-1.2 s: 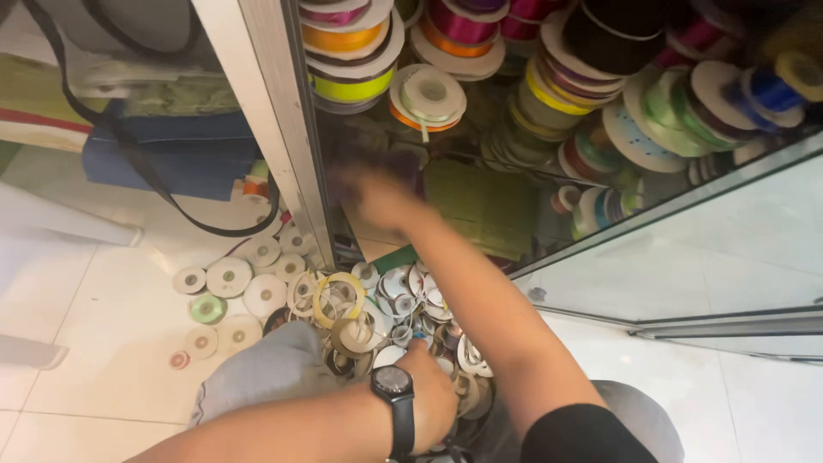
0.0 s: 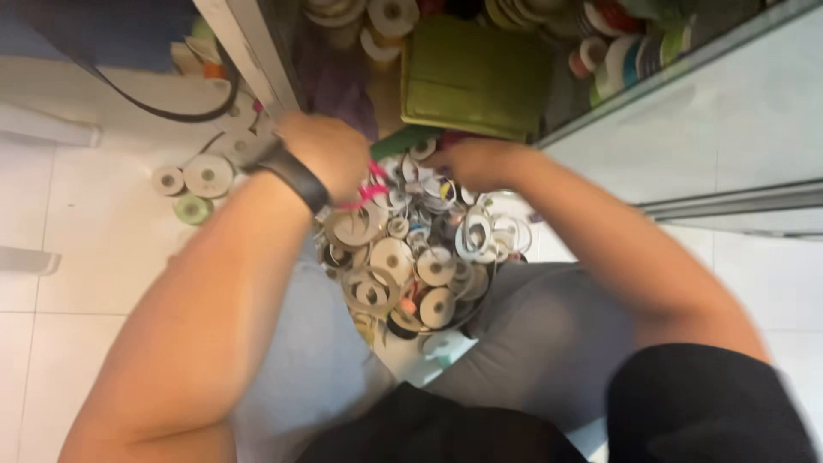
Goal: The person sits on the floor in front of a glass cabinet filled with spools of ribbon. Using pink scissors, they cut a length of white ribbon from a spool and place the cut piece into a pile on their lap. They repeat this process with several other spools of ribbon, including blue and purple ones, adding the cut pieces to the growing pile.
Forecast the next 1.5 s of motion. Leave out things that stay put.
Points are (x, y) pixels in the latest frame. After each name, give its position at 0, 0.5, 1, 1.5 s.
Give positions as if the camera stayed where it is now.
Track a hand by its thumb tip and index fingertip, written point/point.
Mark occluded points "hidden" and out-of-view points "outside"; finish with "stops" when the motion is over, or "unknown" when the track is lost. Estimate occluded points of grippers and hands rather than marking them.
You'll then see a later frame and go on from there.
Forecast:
pink-handled scissors: (382, 184) (431, 172) (419, 173) (419, 187)
left hand: (351, 178)/(346, 177) (388, 194)/(373, 181) (380, 196)/(360, 190) (375, 209)/(352, 200)
right hand: (451, 191)/(422, 177) (490, 212)/(487, 201) (389, 233)/(389, 235) (433, 208)/(425, 215)

